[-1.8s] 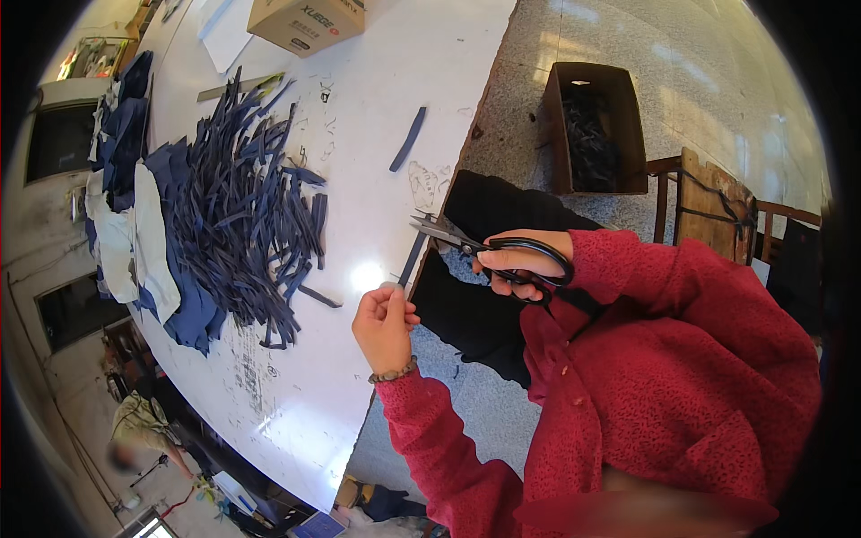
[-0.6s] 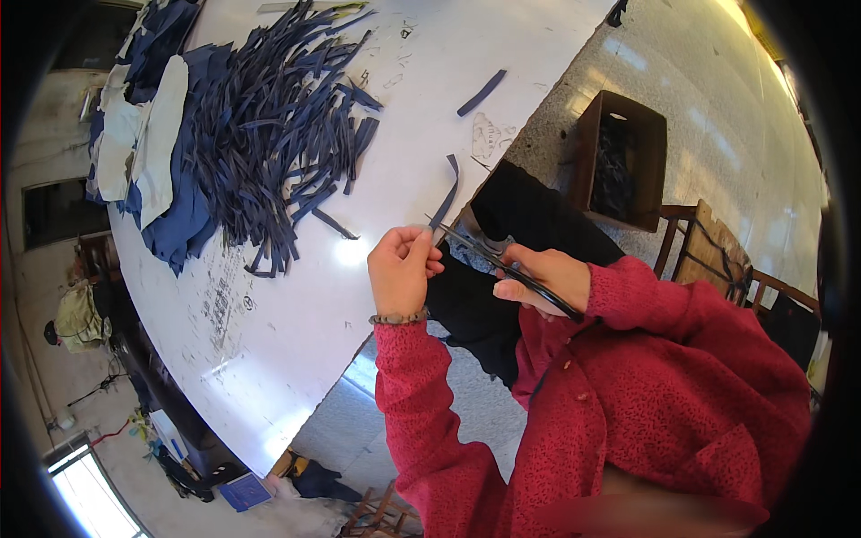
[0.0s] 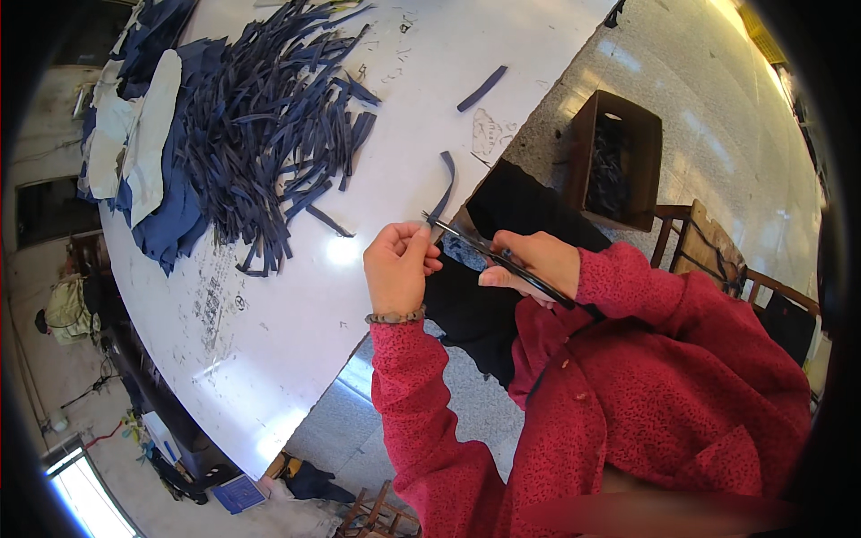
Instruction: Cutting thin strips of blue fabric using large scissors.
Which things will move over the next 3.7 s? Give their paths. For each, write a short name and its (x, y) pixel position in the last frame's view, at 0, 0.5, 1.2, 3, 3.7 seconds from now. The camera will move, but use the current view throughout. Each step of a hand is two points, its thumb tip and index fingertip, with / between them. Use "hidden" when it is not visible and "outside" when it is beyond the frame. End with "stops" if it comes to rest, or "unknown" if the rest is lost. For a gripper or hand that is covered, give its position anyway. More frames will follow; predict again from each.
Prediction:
large black-handled scissors: (498, 260) (516, 237) (598, 136) (467, 10) (467, 10)
short blue fabric strip: (447, 192) (421, 185) (468, 78) hidden hidden
left hand: (424, 227)/(426, 232) (438, 270)/(441, 274) (460, 103)/(457, 99) (618, 150)/(618, 141) (625, 219)/(623, 213)
right hand: (484, 279)/(500, 264) (529, 259)/(509, 249) (604, 144)/(576, 152) (675, 237)/(676, 229) (684, 230)/(684, 228)

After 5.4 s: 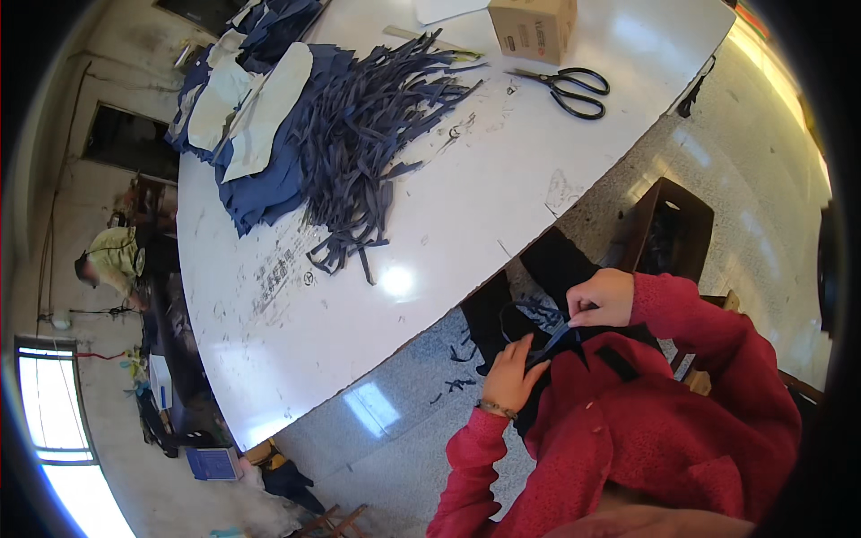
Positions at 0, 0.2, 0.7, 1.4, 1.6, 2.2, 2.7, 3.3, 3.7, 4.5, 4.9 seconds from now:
long blue fabric strip: (553, 342) (557, 340) (567, 319) (500, 346) (503, 362) (508, 361) (472, 407) (521, 360) (481, 414) (537, 354) (567, 325)
left hand: (541, 352)/(539, 339) (567, 348)/(562, 331) (562, 321)/(560, 312) (471, 330)/(478, 323) (444, 340)/(458, 337) (444, 341)/(457, 338) (333, 427)/(341, 428) (510, 367)/(517, 376) (341, 450)/(342, 454) (484, 357)/(493, 365) (553, 333)/(559, 325)
right hand: (576, 326)/(580, 317) (567, 338)/(572, 328) (574, 312)/(575, 305) (519, 373)/(525, 362) (527, 368)/(534, 355) (536, 363)/(516, 348) (556, 377)/(563, 371) (537, 380)/(543, 370) (580, 359)/(582, 354) (580, 333)/(583, 333) (586, 330)/(589, 328)

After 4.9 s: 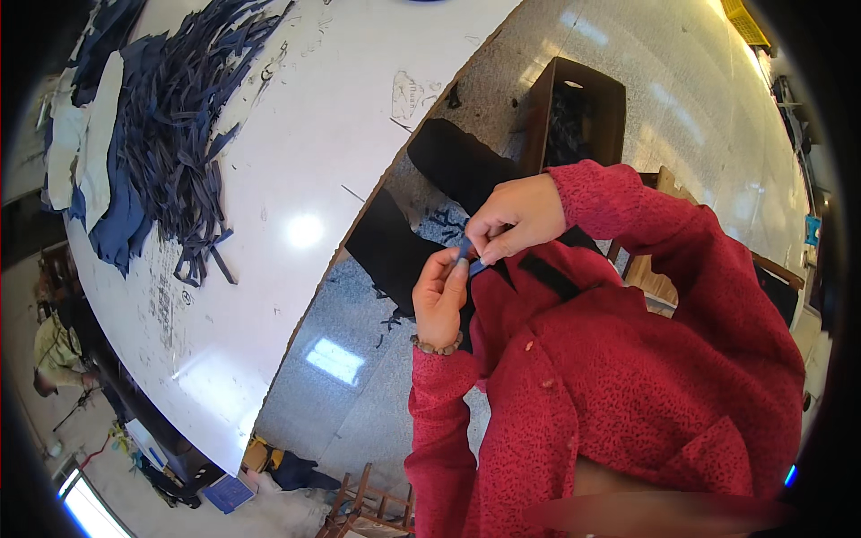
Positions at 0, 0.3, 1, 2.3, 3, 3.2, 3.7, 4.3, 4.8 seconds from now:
large black-handled scissors: outside outside outside (539, 237) (522, 197) (429, 75) (379, 19) stops
long blue fabric strip: (467, 258) (469, 247) (417, 228) (431, 223) (429, 224) (428, 228) (424, 241) (429, 225) (436, 221)
left hand: (454, 270)/(459, 257) (451, 271)/(462, 269) (404, 232)/(423, 210) (418, 228)/(439, 212) (421, 228)/(445, 223) (418, 233)/(442, 234) (416, 245)/(441, 253) (431, 238)/(436, 226) (432, 234)/(446, 222)
right hand: (491, 263)/(497, 257) (495, 220)/(499, 215) outside (560, 261)/(522, 248) (529, 227)/(512, 197) (447, 95)/(443, 51) (457, 199)/(457, 203) (462, 224)/(465, 222) (468, 241)/(465, 232)

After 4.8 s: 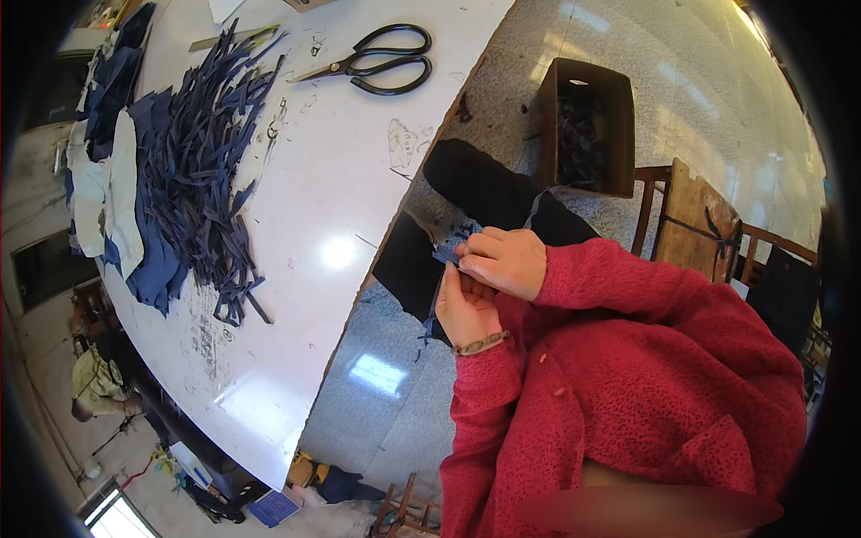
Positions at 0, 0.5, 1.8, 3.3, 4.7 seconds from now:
long blue fabric strip: (447, 254) (443, 303) (435, 372) (450, 332) (474, 287)
left hand: (445, 267)/(458, 253) (414, 297)/(425, 282) (353, 415)/(362, 415) (349, 413)/(362, 413) (418, 303)/(436, 308)
right hand: (478, 271)/(475, 264) (472, 308)/(474, 296) (503, 333)/(505, 321) (527, 255)/(532, 248) (515, 254)/(523, 251)

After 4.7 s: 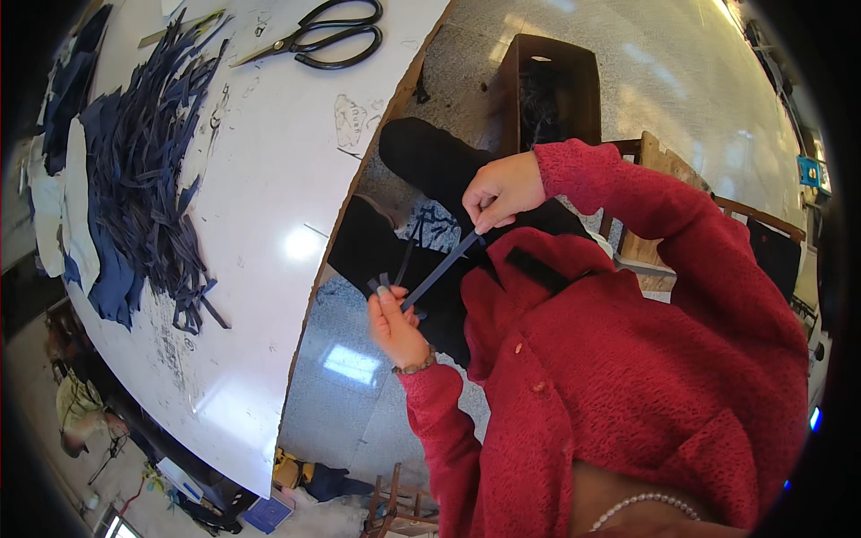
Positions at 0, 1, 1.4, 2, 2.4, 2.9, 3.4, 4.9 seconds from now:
large black-handled scissors: (311, 40) (311, 40) (311, 40) (311, 40) (311, 40) (311, 40) (316, 45) (500, 252)
long blue fabric strip: (439, 272) (410, 310) (423, 313) (429, 287) (441, 223) (404, 226) (385, 247) (388, 242)
left hand: (380, 293)/(399, 298) (307, 430)/(316, 425) (318, 464)/(327, 460) (330, 354)/(343, 346) (437, 226)/(446, 230) (401, 238)/(404, 228) (375, 254)/(384, 244) (394, 244)/(406, 234)
right hand: (481, 234)/(489, 230) (492, 197)/(502, 194) (499, 185)/(507, 182) (479, 219)/(489, 212) (459, 212)/(466, 207) (369, 33)/(360, 19) (364, 44)/(318, 22) (539, 248)/(496, 262)

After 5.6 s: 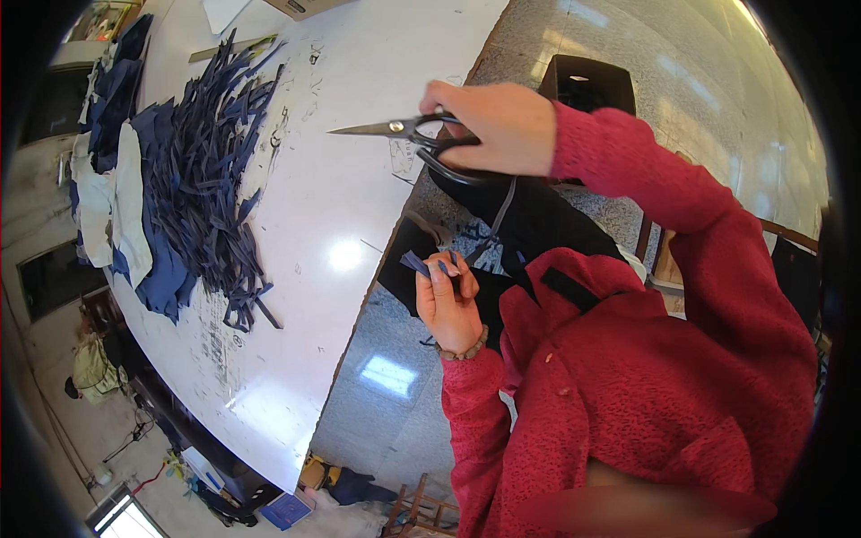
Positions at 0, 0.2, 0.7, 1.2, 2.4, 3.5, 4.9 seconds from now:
large black-handled scissors: (421, 136) (375, 89) (361, 80) stops
long blue fabric strip: (436, 266) (434, 272) (445, 264) (435, 261) (445, 260) (449, 336) (446, 368)
left hand: (434, 266)/(450, 270) (427, 271)/(444, 277) (433, 264)/(448, 266) (436, 268)/(442, 255) (451, 270)/(470, 248) (441, 351)/(456, 349) (384, 387)/(399, 387)
right hand: (454, 155)/(444, 113) (391, 93)/(379, 67) (484, 278)/(481, 263) (486, 245)/(492, 241) (478, 280)/(486, 283) (473, 360)/(474, 346) (493, 344)/(497, 331)

